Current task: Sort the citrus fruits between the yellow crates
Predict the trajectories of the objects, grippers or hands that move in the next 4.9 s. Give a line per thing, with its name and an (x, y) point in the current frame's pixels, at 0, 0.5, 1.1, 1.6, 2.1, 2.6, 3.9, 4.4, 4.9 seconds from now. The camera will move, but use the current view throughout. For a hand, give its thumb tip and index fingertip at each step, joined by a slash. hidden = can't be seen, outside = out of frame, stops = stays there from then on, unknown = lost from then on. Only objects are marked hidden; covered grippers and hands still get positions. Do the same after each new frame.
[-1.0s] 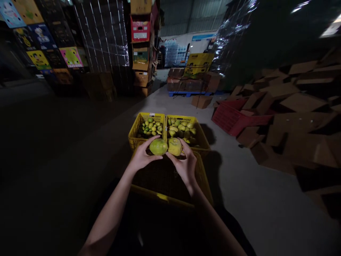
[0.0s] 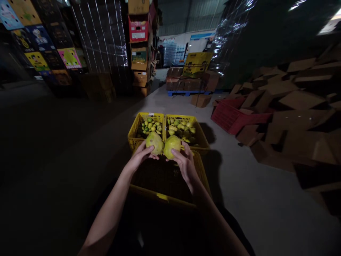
green citrus fruit: (155, 144) (158, 150) (158, 152) (155, 150) (155, 150) (156, 150) (154, 151) (150, 150) (148, 153)
yellow citrus fruit: (173, 147) (173, 154) (175, 157) (181, 158) (180, 158) (180, 158) (182, 158) (178, 158) (182, 158)
left hand: (155, 146)/(158, 142) (158, 145)/(159, 142) (155, 144)/(160, 146) (153, 142)/(160, 145) (152, 143)/(161, 145) (152, 143)/(160, 146) (150, 143)/(157, 146) (147, 142)/(153, 144) (146, 144)/(151, 142)
right hand: (171, 150)/(174, 142) (169, 149)/(170, 148) (177, 148)/(174, 152) (187, 149)/(182, 150) (182, 150)/(178, 152) (182, 150)/(180, 152) (185, 151)/(186, 152) (180, 151)/(179, 152) (184, 146)/(178, 148)

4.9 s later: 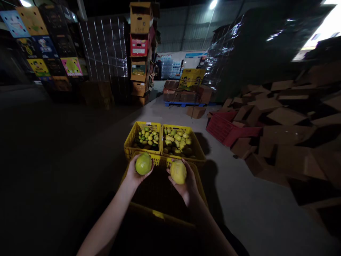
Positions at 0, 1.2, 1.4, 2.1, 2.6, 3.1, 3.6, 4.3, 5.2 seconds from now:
green citrus fruit: (143, 164) (148, 163) (146, 161) (149, 161) (151, 164) (151, 161) (151, 161) (154, 158) (151, 158)
yellow citrus fruit: (178, 171) (172, 173) (175, 173) (181, 170) (178, 171) (175, 169) (174, 170) (174, 164) (168, 165)
left hand: (142, 155)/(147, 153) (144, 153)/(152, 154) (143, 154)/(151, 154) (146, 152)/(154, 153) (147, 153)/(158, 155) (146, 155)/(152, 155) (146, 156)/(151, 154) (151, 156)/(151, 151) (160, 165)/(154, 148)
right hand: (180, 158)/(175, 160) (174, 164)/(170, 165) (176, 164)/(172, 165) (184, 167)/(179, 162) (178, 168)/(176, 163) (178, 164)/(176, 163) (177, 165)/(174, 163) (179, 159)/(172, 159) (163, 174)/(171, 159)

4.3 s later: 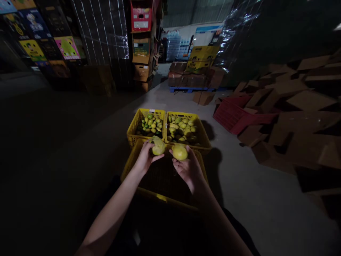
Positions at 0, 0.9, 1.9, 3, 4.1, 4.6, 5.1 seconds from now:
green citrus fruit: (158, 146) (155, 146) (156, 147) (159, 158) (162, 184) (163, 194) (173, 151)
yellow citrus fruit: (180, 152) (174, 154) (178, 151) (172, 152) hidden hidden hidden
left hand: (155, 144)/(155, 139) (164, 153)/(158, 136) (164, 154)/(154, 139) (152, 152)/(158, 143) unknown
right hand: (185, 147)/(177, 147) (168, 162)/(177, 147) (174, 155)/(182, 147) (166, 154)/(172, 142) unknown

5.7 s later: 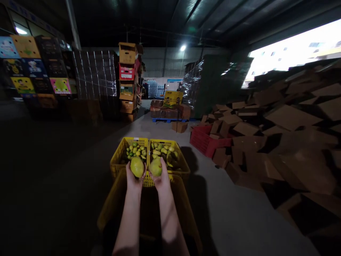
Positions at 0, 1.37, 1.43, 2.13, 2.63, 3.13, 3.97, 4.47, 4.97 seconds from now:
green citrus fruit: (156, 167) (170, 171) (169, 171) (162, 171) (163, 170) (168, 165) (158, 164) (160, 171) (160, 171)
yellow citrus fruit: (137, 166) (157, 170) (156, 169) (143, 167) (144, 165) (139, 161) (142, 161) (139, 167) (136, 168)
left hand: (133, 160)/(136, 159) (155, 162)/(157, 162) (152, 162)/(156, 162) (137, 162)/(148, 163) (138, 162)/(145, 160) (148, 163)/(136, 153) (149, 163)/(138, 152) (133, 160)/(140, 159) (131, 161)/(136, 159)
right hand: (160, 157)/(157, 160) (170, 164)/(172, 163) (171, 164)/(171, 163) (166, 162)/(163, 163) (169, 163)/(166, 163) (158, 165)/(174, 161) (152, 164)/(164, 158) (168, 162)/(160, 163) (167, 165)/(163, 165)

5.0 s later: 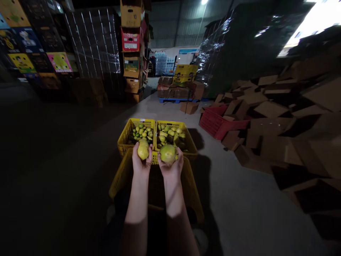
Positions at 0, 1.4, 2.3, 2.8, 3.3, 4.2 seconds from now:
left hand: (138, 143)/(143, 141) (137, 145)/(144, 140) (133, 145)/(138, 142) (135, 149)/(138, 145) (133, 147)/(137, 147) (138, 150)/(142, 149)
right hand: (177, 147)/(172, 147) (172, 149)/(166, 149) (174, 151)/(170, 151) (175, 152)/(172, 151) (173, 151)/(170, 150) (167, 150)/(168, 151)

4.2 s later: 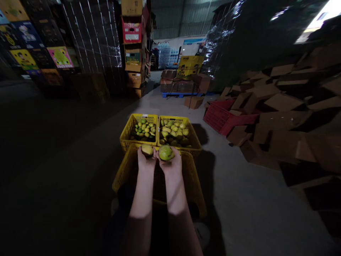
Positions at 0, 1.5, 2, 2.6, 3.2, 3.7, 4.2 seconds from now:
green citrus fruit: (166, 153) (169, 150) (171, 150) (168, 146) (167, 144) stops
yellow citrus fruit: (147, 150) (148, 141) (149, 143) (147, 143) (145, 142) (146, 143) (149, 144)
left hand: (141, 145)/(145, 144) (139, 139)/(142, 131) (142, 139)/(152, 134) (140, 136)/(149, 134) (139, 137)/(145, 135) (138, 140)/(147, 138) (143, 137)/(151, 137)
right hand: (170, 146)/(171, 147) (176, 145)/(174, 145) (178, 146)/(173, 145) (174, 140)/(170, 140) (175, 140)/(168, 140) stops

